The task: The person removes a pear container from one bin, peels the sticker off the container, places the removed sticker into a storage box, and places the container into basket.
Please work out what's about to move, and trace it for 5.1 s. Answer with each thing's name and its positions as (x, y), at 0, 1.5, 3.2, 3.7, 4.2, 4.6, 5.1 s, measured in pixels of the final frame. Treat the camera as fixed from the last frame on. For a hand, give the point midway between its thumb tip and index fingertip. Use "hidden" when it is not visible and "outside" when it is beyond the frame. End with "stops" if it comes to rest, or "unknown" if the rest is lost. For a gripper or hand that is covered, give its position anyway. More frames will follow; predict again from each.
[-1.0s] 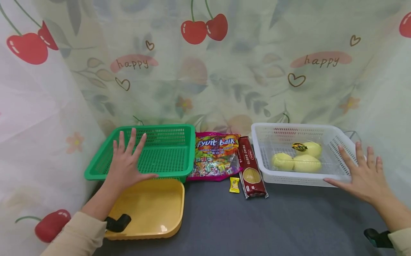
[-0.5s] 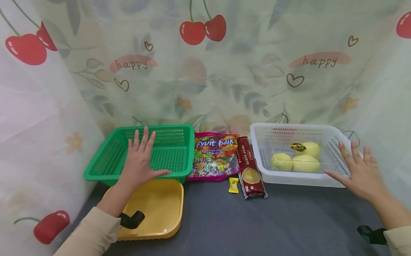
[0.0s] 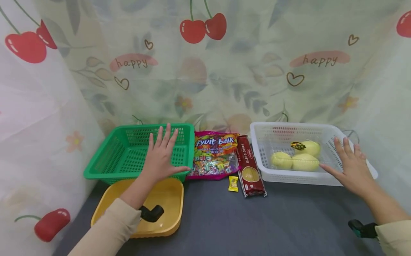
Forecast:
black and gold fruit sticker: (298, 146) (298, 146) (298, 146) (298, 146) (294, 145) (292, 145) (290, 141)
left hand: (185, 149) (246, 153) (267, 158) (272, 162) (272, 162) stops
right hand: (325, 151) (322, 137) unknown

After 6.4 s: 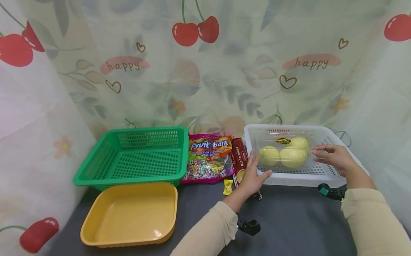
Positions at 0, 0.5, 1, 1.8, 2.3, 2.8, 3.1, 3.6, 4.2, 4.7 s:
clear plastic container of pears: (284, 150) (285, 149) (289, 148) (297, 147) (294, 143) (291, 143) (285, 143) (273, 146) (261, 152) (250, 160)
black and gold fruit sticker: (284, 141) (285, 141) (289, 140) (296, 137) (293, 135) (291, 133) (285, 133) (274, 136) (262, 142) (251, 150)
left hand: (263, 160) (262, 161) (262, 160) (260, 153) (270, 140) (269, 145) (262, 145) (250, 149) (237, 159) (225, 171)
right hand: (306, 151) (309, 150) (313, 151) (324, 152) (324, 150) (323, 150) (316, 151) (305, 154) (294, 163) (284, 174)

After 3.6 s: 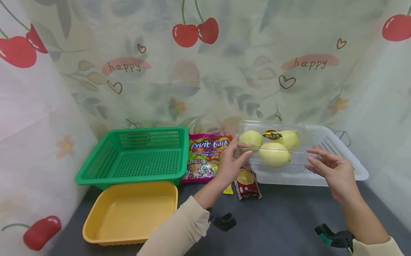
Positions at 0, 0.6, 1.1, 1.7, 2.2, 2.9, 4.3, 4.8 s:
clear plastic container of pears: (272, 145) (260, 151) (249, 159) (239, 171) (234, 186) (232, 202) (227, 218) (227, 219)
black and gold fruit sticker: (272, 135) (260, 141) (249, 149) (238, 161) (234, 175) (231, 191) (226, 207) (226, 208)
left hand: (249, 148) (236, 158) (225, 170) (213, 186) (208, 201) (207, 216) (203, 234) (204, 233)
right hand: (303, 154) (293, 162) (283, 172) (273, 187) (268, 200) (266, 218) (258, 232) (258, 232)

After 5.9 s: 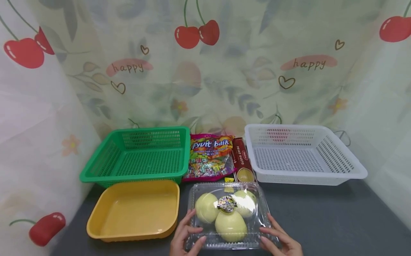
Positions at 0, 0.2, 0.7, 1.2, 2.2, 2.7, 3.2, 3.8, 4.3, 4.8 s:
right hand: (258, 227) (257, 227) (259, 225) (269, 212) (243, 196) (232, 193) (227, 194) stops

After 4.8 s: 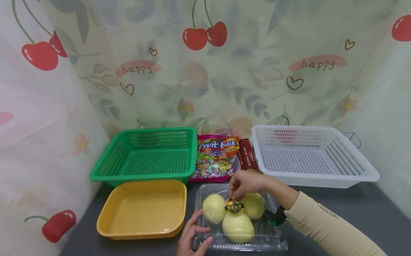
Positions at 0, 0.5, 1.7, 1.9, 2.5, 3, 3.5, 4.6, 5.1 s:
black and gold fruit sticker: (234, 206) (234, 206) (235, 204) (234, 204) (235, 203) (238, 187) (238, 188) (230, 181) (227, 182)
left hand: (212, 228) (212, 228) (212, 227) (212, 227) (212, 227) (212, 227) (212, 227) (194, 213) (173, 202)
right hand: (231, 196) (231, 195) (231, 193) (231, 193) (231, 192) (237, 176) (236, 177) (230, 171) (227, 170)

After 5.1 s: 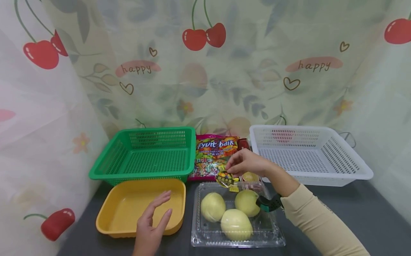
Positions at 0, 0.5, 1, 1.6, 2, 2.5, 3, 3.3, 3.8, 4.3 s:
black and gold fruit sticker: (225, 180) (222, 180) (214, 177) (204, 175) (197, 172) (188, 171) (184, 171) (181, 172) (174, 173) (169, 176)
left hand: (172, 200) (153, 195) (138, 187) (117, 182) (107, 185) (112, 191) (112, 192) (113, 192) (115, 194) (115, 195)
right hand: (226, 169) (223, 169) (216, 167) (208, 165) (202, 164) (194, 163) (189, 163) (187, 163) (180, 165) (175, 168)

